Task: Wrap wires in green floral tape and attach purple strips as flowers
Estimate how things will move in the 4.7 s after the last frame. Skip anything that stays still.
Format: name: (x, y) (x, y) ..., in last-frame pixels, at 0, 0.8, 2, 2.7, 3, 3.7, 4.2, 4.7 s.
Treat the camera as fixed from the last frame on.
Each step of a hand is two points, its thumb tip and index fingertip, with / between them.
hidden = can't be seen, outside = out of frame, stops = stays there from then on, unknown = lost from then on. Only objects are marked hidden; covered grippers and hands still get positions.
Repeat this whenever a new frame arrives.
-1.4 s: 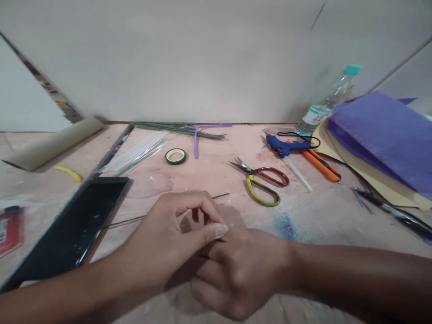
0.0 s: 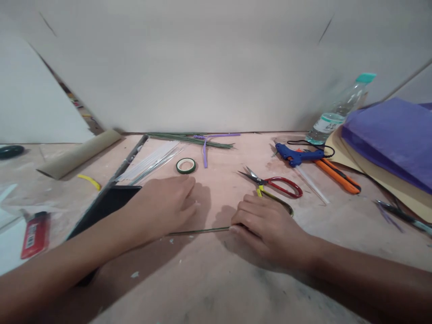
green floral wire: (174, 233) (146, 241) (149, 233) (230, 232) (234, 237) (217, 309) (161, 260) (160, 277)
red and yellow scissors: (269, 185) (269, 185) (269, 185) (269, 185) (269, 185) (269, 185) (269, 188) (255, 197)
left hand: (193, 199)/(186, 200) (235, 228)/(226, 244) (218, 220)/(217, 224) (222, 234)/(220, 249) (231, 237)/(220, 254) (239, 260)/(230, 281) (218, 198)/(210, 213) (220, 203)/(224, 222)
right hand: (232, 226)/(237, 233) (237, 233)/(236, 241) (242, 218)/(241, 218) (245, 229)/(239, 232) (244, 234)/(239, 235) (246, 242)/(249, 248) (272, 190)/(273, 187) (256, 204)/(246, 198)

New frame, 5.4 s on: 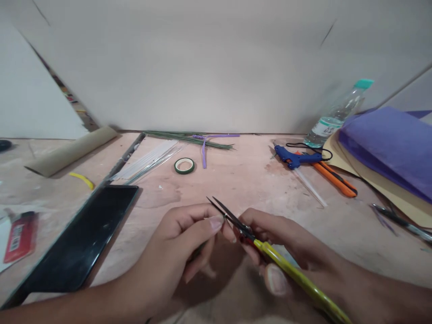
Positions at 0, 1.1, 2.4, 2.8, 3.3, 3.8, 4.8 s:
green floral wire: (223, 220) (229, 225) outside stops
red and yellow scissors: (265, 249) (268, 256) (254, 215) (252, 241) (251, 245) (253, 227) (250, 244)
left hand: (225, 216)/(227, 243) (230, 220)/(240, 243) (203, 201)/(208, 188) (224, 228)/(238, 232) (212, 228)/(232, 240) (210, 209)/(215, 213) (223, 223)/(232, 233)
right hand: (258, 283)/(240, 257) (242, 275)/(243, 256) (256, 227)/(251, 193) (252, 245)/(244, 205) (252, 249)/(237, 210) (251, 228)/(245, 193) (247, 250)/(239, 216)

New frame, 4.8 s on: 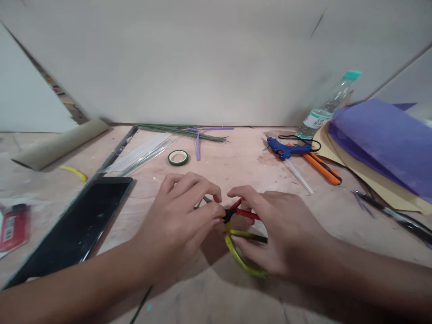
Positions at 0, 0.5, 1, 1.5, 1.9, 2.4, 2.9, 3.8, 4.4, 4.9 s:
green floral wire: (149, 291) (149, 291) (149, 291) (174, 252) (188, 245) (178, 247) (182, 246) (172, 246) stops
red and yellow scissors: (236, 224) (235, 223) (235, 219) (259, 166) (253, 187) (255, 213) (253, 224) (251, 229) (252, 231) (251, 220)
left hand: (213, 209)/(222, 218) (214, 208)/(219, 220) (198, 192)/(199, 207) (199, 202)/(193, 211) (225, 195)/(213, 206) (217, 201)/(210, 212) (222, 206)/(217, 219) (218, 206)/(218, 217) (217, 210)/(214, 223) (216, 204)/(208, 224)
right hand: (237, 233)/(229, 203) (237, 232)/(228, 205) (238, 228)/(229, 201) (251, 169)/(252, 160) (241, 192)/(236, 190) (238, 227)/(236, 222) (233, 257)/(241, 237) (229, 250)/(234, 240) (226, 253)/(240, 236) (228, 234)/(237, 210)

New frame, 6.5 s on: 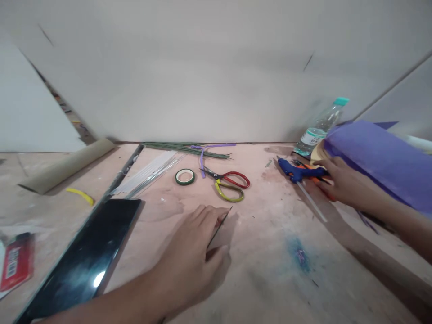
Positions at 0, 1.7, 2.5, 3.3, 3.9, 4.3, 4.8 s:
green floral wire: (211, 241) (190, 321) (200, 316) (189, 305) outside stops
orange utility knife: hidden (351, 177) (260, 213) (241, 214) (234, 222) (256, 194) (260, 193)
left hand: (222, 249)/(232, 220) (232, 255)/(243, 238) (220, 260)/(219, 270) (224, 248)/(220, 252) (220, 276)/(224, 278) (222, 279)/(225, 279) (224, 279)/(224, 286)

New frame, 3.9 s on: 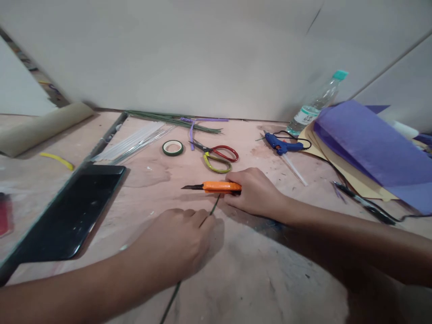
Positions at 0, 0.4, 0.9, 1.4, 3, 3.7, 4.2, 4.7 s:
green floral wire: (179, 284) (181, 284) (179, 281) (180, 281) (199, 248) (199, 248) (199, 248) (189, 270)
orange utility knife: (216, 187) (239, 161) (243, 162) (254, 149) (249, 165) (243, 163) (243, 163) (244, 171)
left hand: (201, 235)/(205, 236) (203, 237)/(206, 237) (204, 236)/(203, 240) (205, 233)/(203, 241) (194, 191)/(201, 197) (195, 171)/(195, 156) (204, 176)/(205, 146) (219, 230)/(222, 213)
right hand: (227, 195)/(231, 195) (237, 180)/(231, 179) (255, 168)/(249, 166) (286, 136)/(276, 138) unknown

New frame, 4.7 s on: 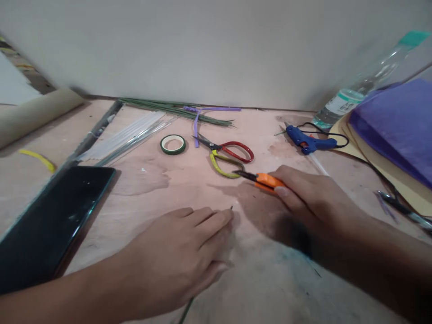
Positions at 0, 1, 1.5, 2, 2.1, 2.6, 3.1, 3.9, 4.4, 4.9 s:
green floral wire: (190, 302) (179, 312) (230, 208) (198, 274) (201, 272) (199, 278) (194, 291) (191, 293) (189, 294) (187, 298)
orange utility knife: (266, 182) (263, 217) (264, 218) (263, 217) (263, 217) (263, 218) (263, 221) (261, 222) (259, 221) (256, 220)
left hand: (229, 261)/(232, 231) (226, 254)/(229, 233) (223, 252)/(226, 236) (213, 243)/(229, 228) (214, 242)/(228, 225) (211, 244)/(229, 228) (206, 244)/(228, 230) unknown
right hand: (274, 191)/(271, 194) (291, 242)/(278, 241) (288, 247)/(279, 241) unknown

